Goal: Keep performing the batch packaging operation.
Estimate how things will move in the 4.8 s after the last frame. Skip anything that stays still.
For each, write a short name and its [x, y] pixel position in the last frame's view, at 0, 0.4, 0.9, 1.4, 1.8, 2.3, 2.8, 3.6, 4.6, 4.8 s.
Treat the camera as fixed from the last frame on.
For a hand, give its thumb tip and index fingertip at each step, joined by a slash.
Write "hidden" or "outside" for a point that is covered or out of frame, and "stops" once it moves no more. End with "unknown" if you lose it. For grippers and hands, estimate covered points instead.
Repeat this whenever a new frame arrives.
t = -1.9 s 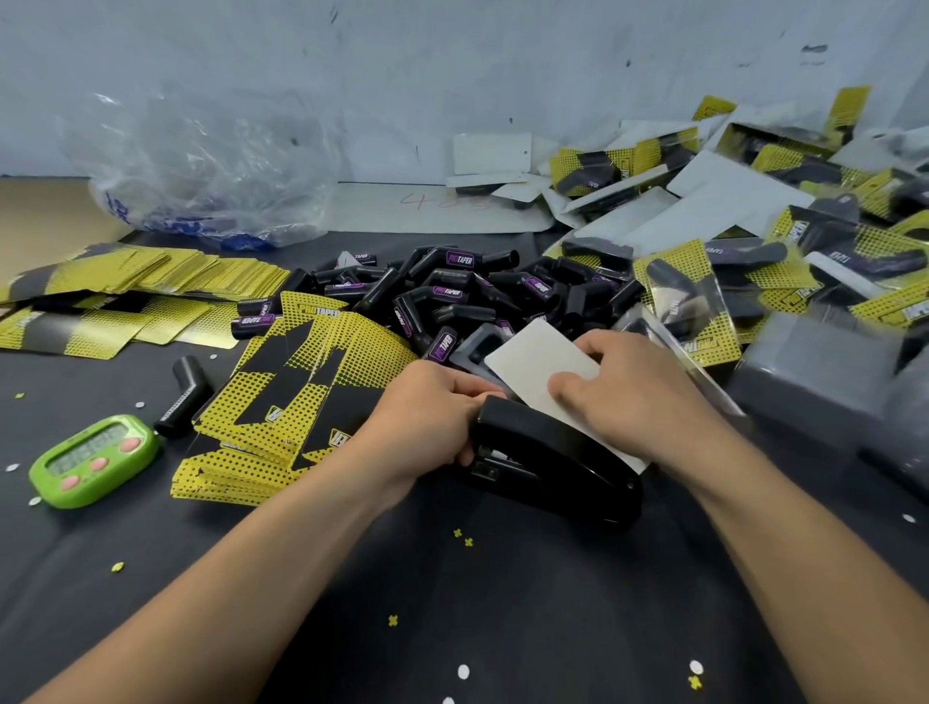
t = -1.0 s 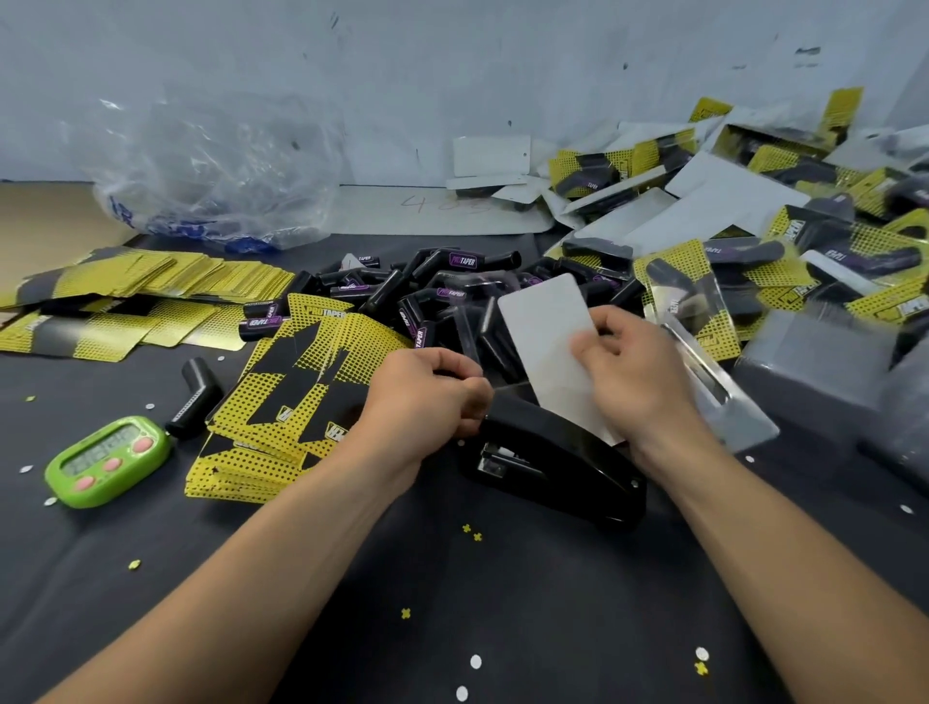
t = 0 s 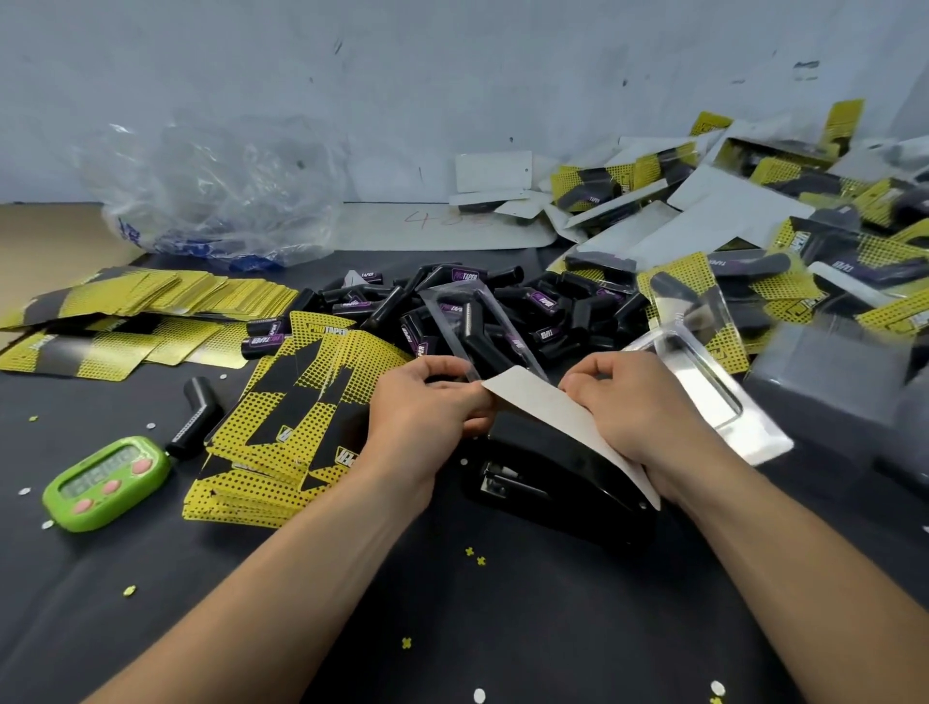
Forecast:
yellow backing card with white reverse: [569, 424] [576, 414] [569, 416] [567, 413] [570, 412] [567, 406] [537, 378] [516, 369] [464, 357] [451, 343]
clear blister shell with black tool inside: [479, 334] [472, 330] [468, 328] [460, 318] [460, 314] [461, 322] [445, 313] hidden [468, 357] [459, 345]
left hand: [496, 400]/[477, 373] [485, 397]/[469, 368] [496, 381]/[470, 361] [496, 389]/[473, 362] [499, 393]/[475, 364] [520, 390]/[484, 391] [459, 345]/[485, 389] [445, 343]/[459, 337] [472, 345]/[489, 368] [469, 354]/[467, 360]
right hand: [571, 380]/[558, 396] [555, 362]/[589, 414] [553, 372]/[561, 403] [554, 363]/[556, 393] [559, 369]/[552, 382] [554, 356]/[589, 396] [553, 390]/[545, 387] [567, 413]/[565, 408] [539, 412]/[511, 394] [531, 370]/[527, 356]

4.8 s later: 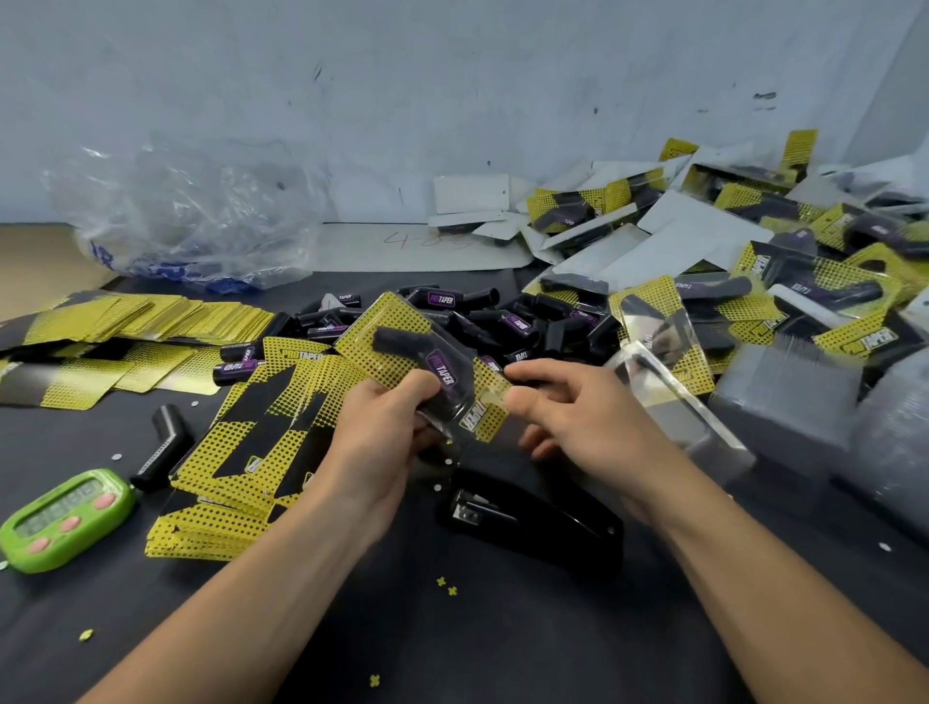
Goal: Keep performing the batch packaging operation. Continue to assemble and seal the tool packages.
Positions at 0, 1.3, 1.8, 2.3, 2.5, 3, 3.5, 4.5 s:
black stapler: [534, 523] [482, 579] [510, 429] [517, 451] [519, 457] [524, 457] [535, 461] [503, 554]
yellow backing card with white reverse: [424, 369] [395, 352] [382, 337] [420, 330] [428, 330] [428, 332] [434, 334] [661, 256]
clear blister shell with black tool inside: [431, 370] [405, 357] [389, 341] [419, 336] [427, 337] [426, 337] [433, 339] [658, 259]
left hand: [442, 379]/[440, 385] [411, 356]/[396, 370] [383, 337]/[388, 338] [422, 351]/[429, 330] [431, 353]/[438, 329] [429, 354]/[439, 330] [438, 352]/[442, 339] [441, 340]/[448, 343]
right hand: [503, 395]/[499, 381] [489, 675]/[443, 516] [498, 458]/[486, 411] [511, 471]/[463, 417] [509, 469]/[479, 432] [502, 461]/[485, 442] [503, 450]/[503, 444] [610, 303]/[599, 325]

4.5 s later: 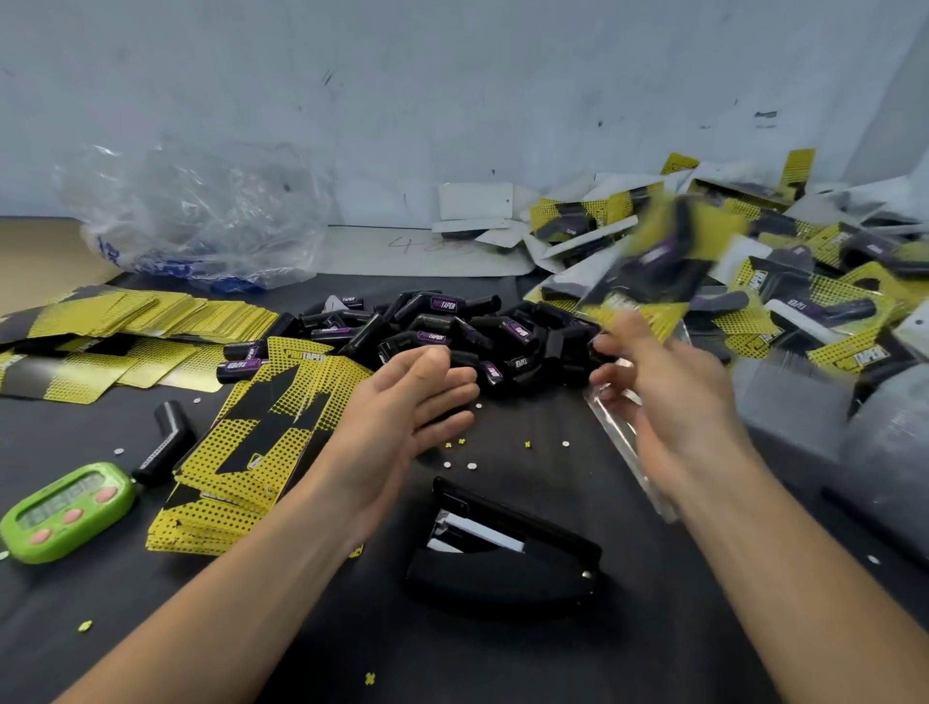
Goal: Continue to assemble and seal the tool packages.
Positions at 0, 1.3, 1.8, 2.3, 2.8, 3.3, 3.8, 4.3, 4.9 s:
yellow backing card with white reverse: [660, 269] [874, 303] stops
clear plastic blister shell: hidden [545, 433] [526, 471] [496, 434] [502, 454] [419, 380] [413, 391] [427, 400] [488, 421]
clear plastic blister shell: [627, 447] [555, 441] [545, 479] [639, 461] [566, 440] [709, 544] stops
left hand: [445, 345]/[450, 348] [505, 397]/[505, 388] [489, 378]/[531, 389] [452, 371]/[467, 361] [499, 374]/[524, 400] [412, 394]/[399, 362] [403, 395]/[370, 344] [408, 392]/[376, 345] [473, 435]/[461, 350]
right hand: [610, 313]/[599, 335] [550, 392]/[545, 392] [552, 424]/[532, 452] [633, 464]/[618, 472] [597, 429]/[612, 471] [506, 339]/[530, 294] [426, 347]/[478, 317] [568, 397]/[525, 368] [593, 439]/[597, 398]

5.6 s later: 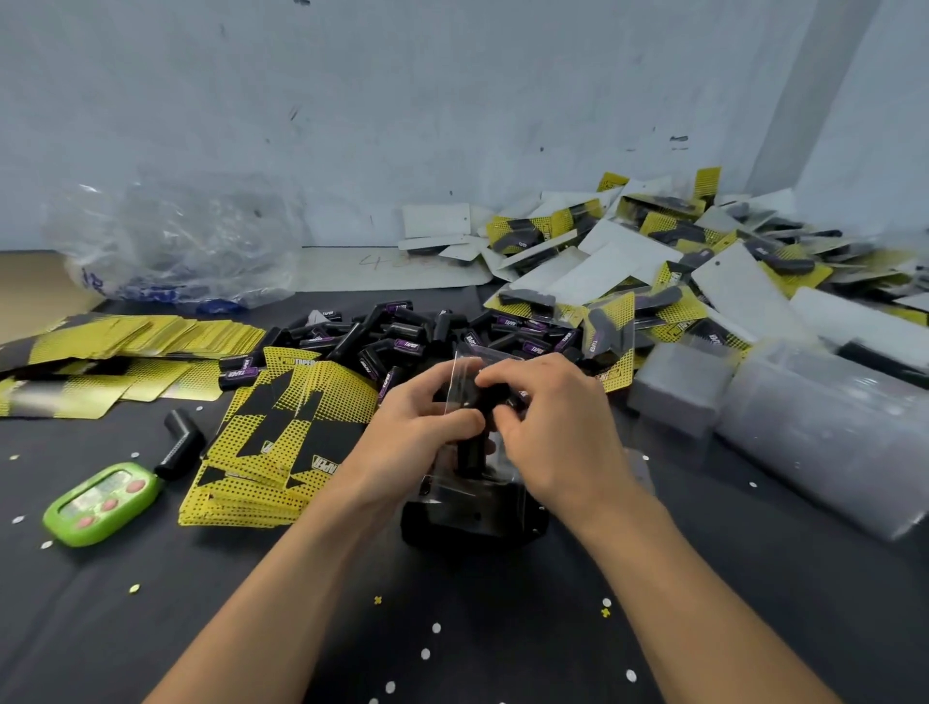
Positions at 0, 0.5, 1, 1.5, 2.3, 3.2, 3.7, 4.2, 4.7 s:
clear plastic blister shell: [472, 443] [465, 427] [450, 414] [332, 366] [319, 355] [363, 360] [442, 365] [461, 364] [458, 367]
black angled tool with purple label: [476, 421] [467, 409] [442, 397] [320, 356] [282, 342] [352, 349] [437, 362] [462, 372] [460, 378]
yellow backing card with white reverse: hidden hidden hidden [342, 475] [485, 395] [464, 452] [494, 524] [505, 502] [514, 500]
left hand: [476, 420]/[493, 368] [476, 421]/[466, 357] [447, 430]/[444, 354] [326, 364]/[315, 329] [310, 358]/[260, 339] [380, 376]/[369, 360] [456, 401]/[463, 367] [432, 406]/[442, 397] [430, 423]/[437, 387]
right hand: [499, 403]/[472, 370] [476, 395]/[511, 332] [461, 391]/[460, 389] [333, 514]/[339, 450] [530, 415]/[520, 384] [508, 476]/[488, 462] [474, 472]/[472, 453] [500, 443]/[489, 459] [502, 429]/[512, 460]

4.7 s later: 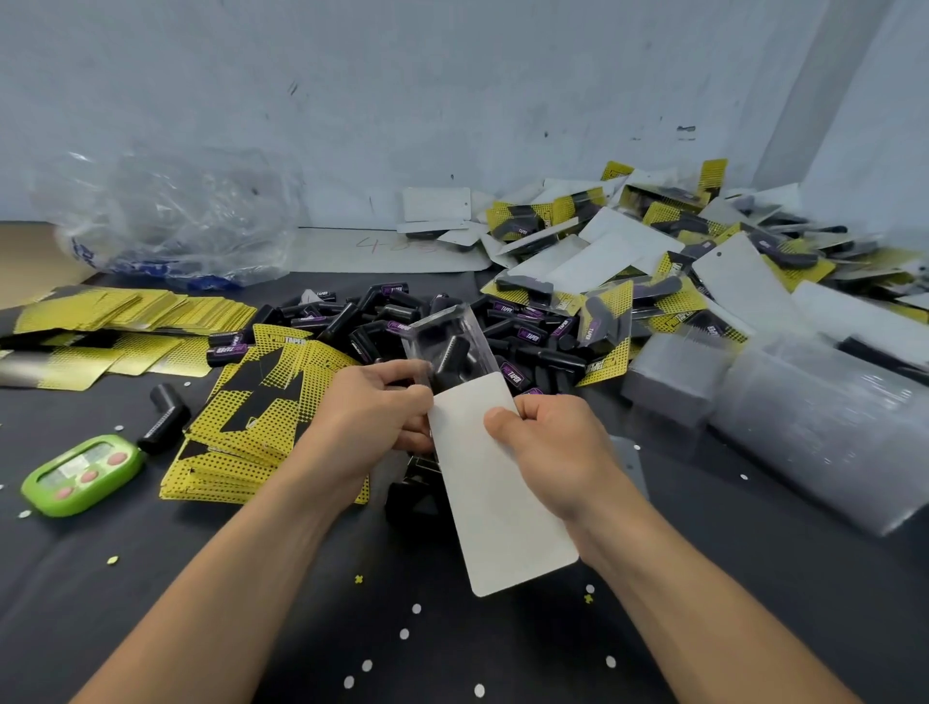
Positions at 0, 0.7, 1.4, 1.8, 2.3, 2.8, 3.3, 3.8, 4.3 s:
black stapler: [417, 496] [417, 496] [417, 496] [417, 496] [417, 496] [417, 496] [417, 496] [438, 485] [449, 453]
clear plastic blister shell: [450, 348] [487, 337] [474, 322] [486, 335] [501, 351] [444, 378] [428, 368] [375, 350] [363, 343]
black angled tool with purple label: [451, 360] hidden hidden hidden hidden [440, 364] [417, 353] [365, 338] [351, 340]
yellow backing card with white reverse: [501, 483] [507, 447] [482, 404] [465, 416] [486, 362] [435, 378] [419, 364] [368, 347] [366, 343]
left hand: [419, 404]/[428, 368] [475, 444]/[466, 334] [462, 424]/[470, 358] [451, 383]/[440, 338] [421, 342]/[389, 319] [437, 376]/[447, 375] [415, 370]/[423, 352] [367, 350]/[374, 333] [342, 377]/[365, 329]
right hand: [491, 412]/[501, 444] [515, 373]/[552, 454] [480, 409]/[497, 443] [476, 391]/[509, 465] [521, 411]/[538, 430] [425, 467]/[466, 417] [519, 426]/[513, 392] [414, 536]/[444, 427] [430, 520]/[450, 429]

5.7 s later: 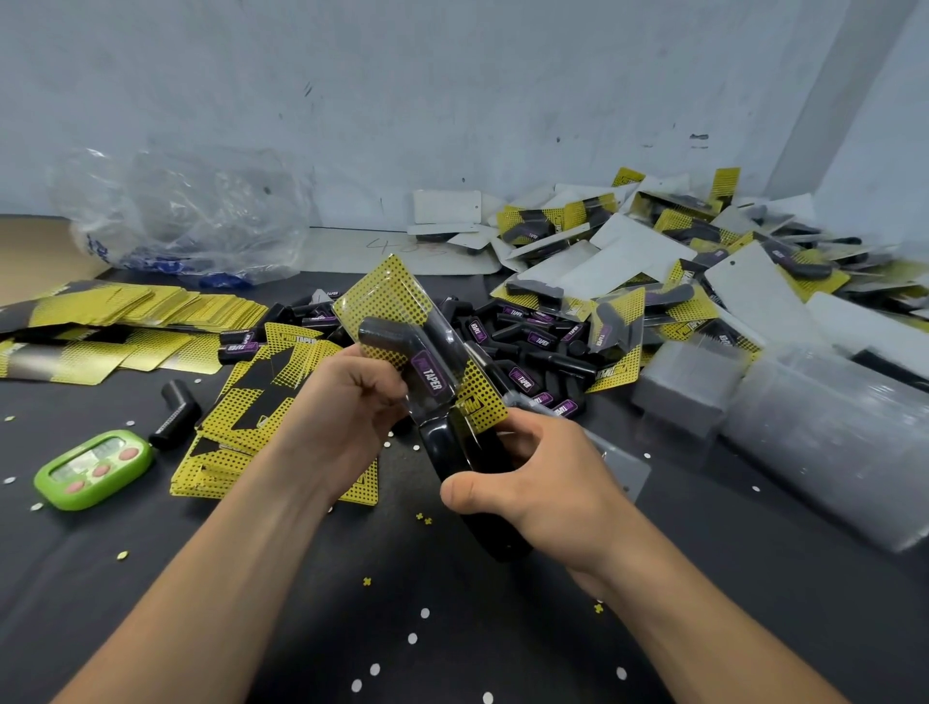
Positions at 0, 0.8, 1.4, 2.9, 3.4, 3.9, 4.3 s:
black stapler: [473, 482] [474, 510] [437, 557] stops
clear plastic blister shell: [421, 363] [383, 359] [478, 374] hidden hidden hidden hidden
clear plastic blister shell: [602, 454] [602, 454] hidden [498, 426] [479, 435] [451, 429] [438, 394]
clear plastic blister shell: hidden hidden hidden [503, 426] [536, 366] [556, 387] [596, 407]
black angled tool with purple label: [414, 357] [380, 350] [481, 360] hidden hidden hidden hidden
yellow backing card with white reverse: [418, 348] [382, 352] [478, 374] [771, 288] stops
left hand: [405, 400]/[416, 362] [377, 382]/[388, 349] [436, 372]/[451, 357] [472, 371]/[478, 359] [433, 390]/[466, 360] [408, 358]/[437, 348] [432, 370]/[422, 328]
right hand: [442, 502]/[447, 432] [429, 511]/[429, 496] [496, 412]/[492, 427] [470, 434]/[476, 413] [548, 391]/[534, 393] [538, 397]/[567, 419] [505, 394]/[486, 407]

